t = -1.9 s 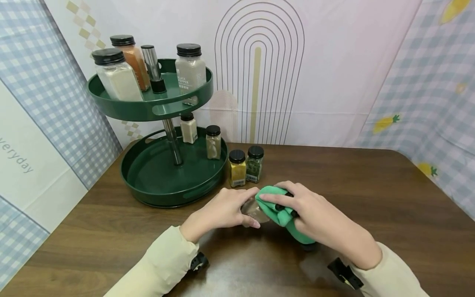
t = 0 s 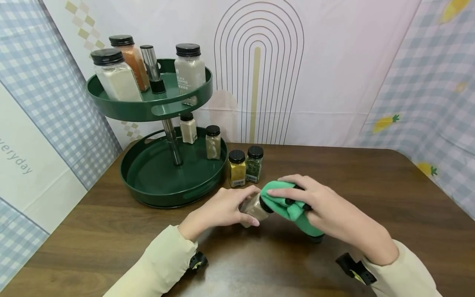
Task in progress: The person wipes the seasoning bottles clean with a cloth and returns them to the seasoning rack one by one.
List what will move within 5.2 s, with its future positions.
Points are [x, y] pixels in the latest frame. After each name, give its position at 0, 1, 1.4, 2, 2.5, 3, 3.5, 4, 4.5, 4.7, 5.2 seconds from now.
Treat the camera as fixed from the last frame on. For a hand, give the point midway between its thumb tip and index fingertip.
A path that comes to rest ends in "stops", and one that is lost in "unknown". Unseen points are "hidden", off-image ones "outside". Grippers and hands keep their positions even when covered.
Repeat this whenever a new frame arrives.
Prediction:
beige seasoning bottle with black cap: [257, 207] [257, 209] [257, 206] [258, 209] [258, 208] [256, 206] [251, 206] [250, 204] [270, 213] [274, 217] [268, 212]
green cleaning cloth: [287, 207] [288, 217] [292, 219] [287, 209] [296, 215] [286, 206] [283, 214] [292, 213] [289, 210] [284, 213] [282, 212]
left hand: [263, 208] [264, 212] [262, 207] [261, 211] [261, 210] [261, 208] [258, 205] [255, 201] [264, 205] [265, 211] [264, 205]
right hand: [291, 198] [290, 211] [293, 213] [283, 195] [290, 198] [284, 192] [279, 202] [291, 202] [285, 199] [281, 202] [280, 201]

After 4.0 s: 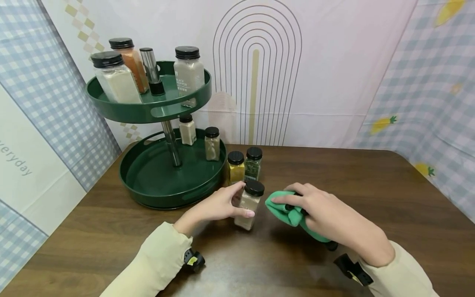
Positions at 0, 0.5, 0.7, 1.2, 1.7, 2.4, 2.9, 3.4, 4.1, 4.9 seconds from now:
beige seasoning bottle with black cap: [249, 205] [269, 214] [273, 218] [267, 213] stops
green cleaning cloth: [291, 214] [287, 211] [283, 214] [280, 213] [287, 222] [293, 223] [281, 211] [285, 231] [279, 209] [279, 219]
left hand: [254, 202] [263, 205] [264, 212] [263, 206] [263, 202] [264, 200] [262, 201] stops
right hand: [289, 202] [283, 200] [280, 203] [278, 202] [285, 212] [289, 211] [278, 204] [284, 224] [277, 201] [277, 215]

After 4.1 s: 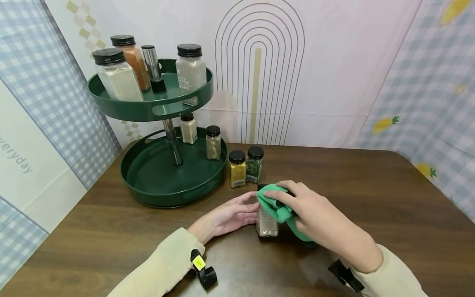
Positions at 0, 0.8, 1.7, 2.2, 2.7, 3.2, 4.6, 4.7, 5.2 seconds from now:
green cleaning cloth: [281, 209] [280, 218] [294, 246] [281, 211] [279, 219] [283, 238] [288, 242] [288, 246] [284, 209]
right hand: [279, 200] [278, 215] [291, 235] [279, 203] [277, 214] [281, 233] [286, 234] [286, 240] [284, 200]

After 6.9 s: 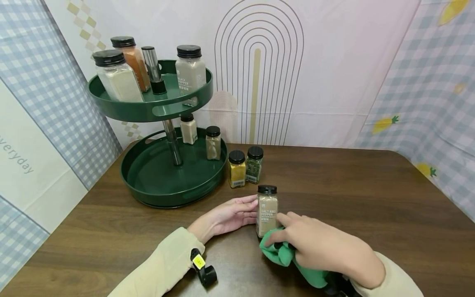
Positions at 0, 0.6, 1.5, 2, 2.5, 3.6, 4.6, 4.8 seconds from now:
green cleaning cloth: [285, 252] [285, 223] [284, 248] [293, 244] [294, 219] [292, 223] [288, 233] [289, 238]
right hand: [283, 244] [282, 213] [284, 244] [290, 232] [291, 206] [288, 213] [285, 223] [285, 230]

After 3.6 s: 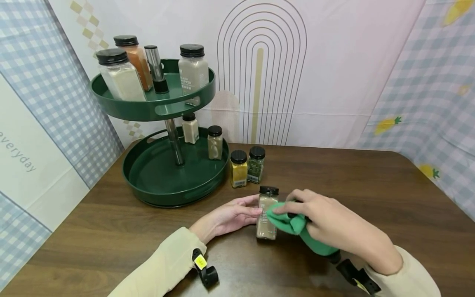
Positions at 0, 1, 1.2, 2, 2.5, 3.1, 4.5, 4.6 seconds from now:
green cleaning cloth: [294, 224] [290, 233] [291, 239] [280, 209] [276, 215] [277, 244] [278, 222] [278, 228]
right hand: [290, 214] [287, 224] [287, 230] [280, 201] [275, 213] [276, 240] [276, 215] [276, 220]

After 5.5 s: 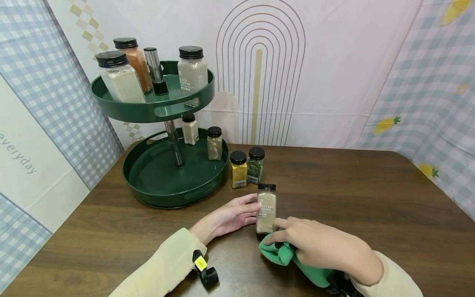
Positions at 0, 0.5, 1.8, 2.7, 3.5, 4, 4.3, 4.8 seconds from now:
green cleaning cloth: [286, 254] [297, 213] [288, 226] [286, 239] [279, 215] [277, 228] [277, 234] [283, 236]
left hand: [264, 199] [262, 194] [259, 194] [255, 189] [259, 191] [255, 190] [254, 190] [257, 191]
right hand: [283, 244] [292, 201] [287, 214] [283, 227] [277, 208] [275, 223] [276, 231] [279, 222]

